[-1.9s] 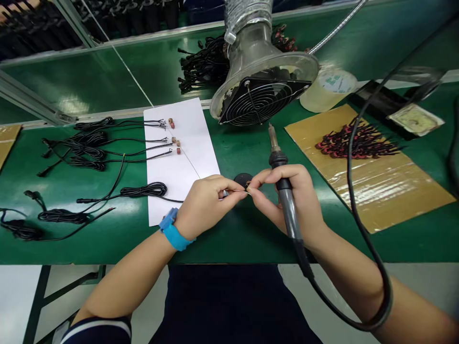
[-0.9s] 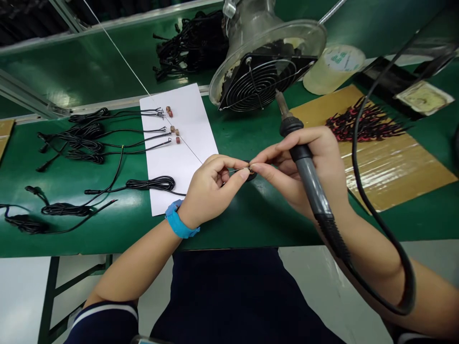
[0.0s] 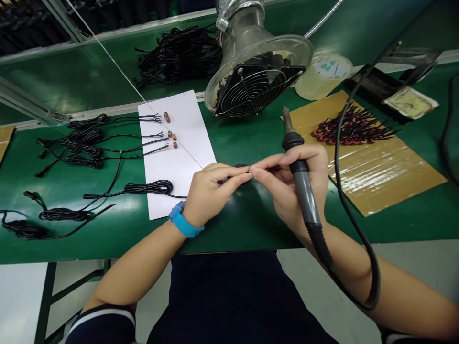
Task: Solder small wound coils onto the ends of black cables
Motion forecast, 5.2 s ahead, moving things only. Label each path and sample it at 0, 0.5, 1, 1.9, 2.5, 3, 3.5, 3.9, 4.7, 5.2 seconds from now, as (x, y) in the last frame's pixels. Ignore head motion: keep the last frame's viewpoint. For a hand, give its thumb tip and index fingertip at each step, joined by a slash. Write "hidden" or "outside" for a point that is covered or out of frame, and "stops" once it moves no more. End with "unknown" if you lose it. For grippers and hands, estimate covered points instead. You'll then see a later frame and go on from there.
soldering iron: (302, 182) (275, 177) (287, 184) (310, 216) (307, 213) (304, 210) (278, 195) (282, 189) (286, 190) (276, 190)
thin silver solder wire: (146, 101) (144, 103) (147, 106) (162, 116) (162, 117) (162, 116) (157, 112) (165, 109) (161, 111) (159, 113)
left hand: (249, 177)/(254, 176) (236, 172)/(236, 178) (235, 174)/(237, 178) (236, 175)/(241, 179) (237, 175)/(242, 179) (237, 175)/(241, 180) (240, 178)/(243, 177) (241, 180)/(245, 177) (241, 176)/(244, 184) (238, 173)/(240, 184)
right hand: (256, 173)/(286, 165) (250, 180)/(257, 170) (260, 177)/(262, 165) (275, 205)/(272, 188) unknown

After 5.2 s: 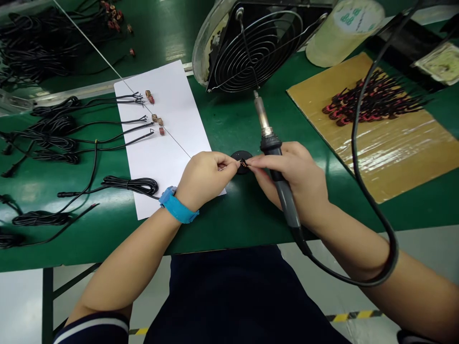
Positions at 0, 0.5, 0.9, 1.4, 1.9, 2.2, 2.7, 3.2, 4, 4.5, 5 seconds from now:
soldering iron: (281, 182) (312, 199) (347, 223) (342, 222) (342, 223) (349, 226) (347, 221) (296, 191) (288, 182) (282, 182) (300, 180)
bundled black cable: (136, 184) (136, 186) (145, 190) (149, 190) (149, 191) (149, 191) (149, 190) (147, 190) (143, 190) stops
thin silver solder wire: (131, 90) (125, 89) (135, 99) (139, 102) (140, 103) (140, 104) (140, 102) (131, 98) (132, 73) (124, 77) (123, 88)
left hand: (236, 163)/(238, 175) (241, 164)/(239, 178) (244, 166)/(245, 176) (247, 168)/(248, 174) (247, 168)/(248, 175) (248, 169)/(249, 175) (248, 166)/(249, 174) (247, 170)/(248, 169) (246, 171)/(246, 174) (248, 169)/(246, 172) (243, 165)/(243, 175)
right hand: (256, 169)/(247, 168) (275, 177)/(273, 162) (293, 203)/(309, 183) (288, 204)/(304, 185) (286, 206)/(303, 186) (290, 207)/(313, 188) (295, 201)/(318, 182) (265, 171)/(264, 166) (255, 171)/(258, 158) (256, 168)/(251, 166) (263, 167)/(269, 155)

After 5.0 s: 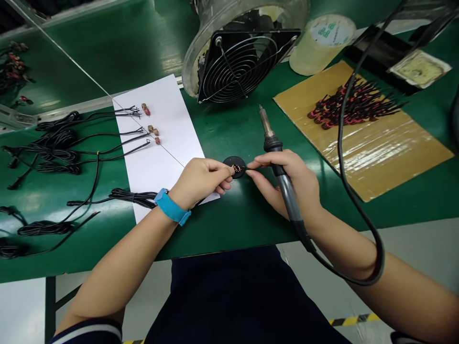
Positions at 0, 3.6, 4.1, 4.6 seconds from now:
soldering iron: (285, 183) hidden (435, 23) (359, 194)
thin silver solder wire: (120, 106) (110, 93) (107, 86) (125, 95)

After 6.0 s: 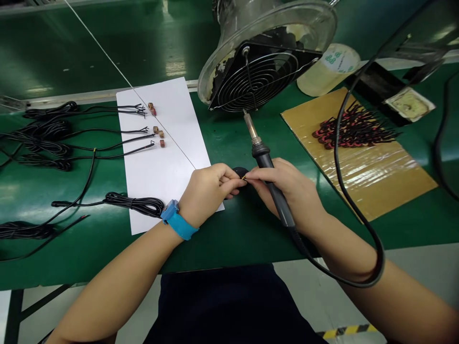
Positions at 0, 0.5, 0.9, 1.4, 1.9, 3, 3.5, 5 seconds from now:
soldering iron: (273, 185) (277, 184) (276, 184) (274, 186) (284, 185) (336, 245) (327, 248) (339, 248)
thin silver solder wire: (138, 96) (138, 96) (133, 93) (148, 86) (139, 98) (145, 103) (147, 104) (152, 108)
left hand: (243, 182)/(238, 186) (239, 176)/(238, 181) (242, 179)/(241, 182) (244, 178)/(248, 181) (244, 176)/(244, 186) stops
right hand: (252, 182)/(246, 177) (251, 178)/(251, 175) (252, 178)/(252, 176) (251, 179)/(250, 178) (256, 176)/(257, 178) (294, 227)/(310, 210) (289, 231)/(302, 213) (288, 221)/(313, 213)

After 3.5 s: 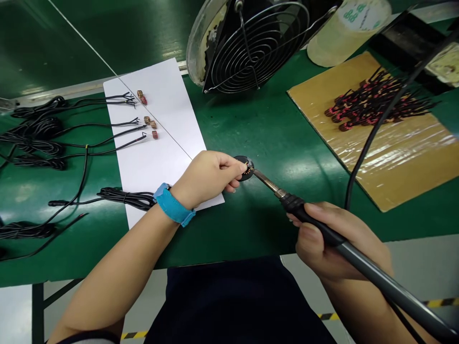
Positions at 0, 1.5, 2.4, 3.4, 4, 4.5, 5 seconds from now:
soldering iron: (340, 243) (354, 243) (270, 179) (328, 191) (334, 188) (356, 190) (354, 183)
bundled black cable: (131, 198) (132, 198) (130, 201) (112, 212) (117, 211) stops
small wound coil with black leads: (247, 167) (247, 168) (243, 166) (269, 180) (275, 181) (269, 192) (272, 194)
thin silver solder wire: (129, 90) (136, 95) (111, 75) (71, 71) (79, 73) (91, 68) (97, 67)
left hand: (244, 168)/(245, 180) (246, 166)/(247, 179) (235, 174)/(240, 172) (243, 191)/(232, 185) (245, 192)/(242, 185) (242, 190)/(245, 185) (240, 186)/(242, 183)
right hand: (295, 223)/(310, 205) (295, 212)/(323, 203) (246, 174)/(254, 169) (274, 188)/(266, 181) (259, 190)/(267, 171) (260, 185)/(268, 168) (259, 180)/(277, 155)

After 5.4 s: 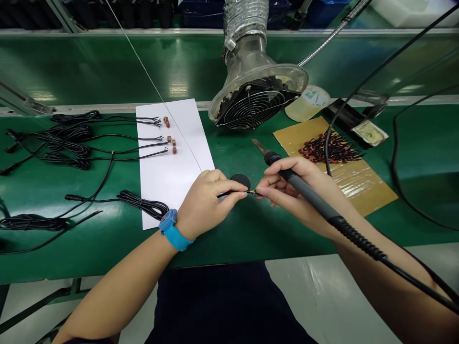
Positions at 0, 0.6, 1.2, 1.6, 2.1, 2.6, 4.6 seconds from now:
soldering iron: (307, 191) (309, 189) (305, 186) (309, 187) (305, 198) (302, 189) (204, 156)
bundled black cable: (146, 204) (145, 205) (146, 205) (146, 205) (149, 203) (147, 205) outside
small wound coil with black leads: (261, 194) (262, 192) (267, 189) (265, 187) (269, 190) (269, 184) (174, 156)
thin silver solder wire: (164, 103) (158, 103) (157, 105) (158, 105) (162, 105) (156, 104) outside
left hand: (243, 194)/(246, 191) (243, 191)/(245, 189) (243, 192)/(245, 190) (243, 192)/(245, 189) (244, 193)/(248, 190) (242, 190)/(246, 187) outside
right hand: (258, 190)/(268, 176) (260, 194)/(267, 174) (257, 193)/(267, 171) (256, 190)/(269, 170) (254, 195)/(269, 173) (259, 190)/(274, 169) (171, 162)/(184, 138)

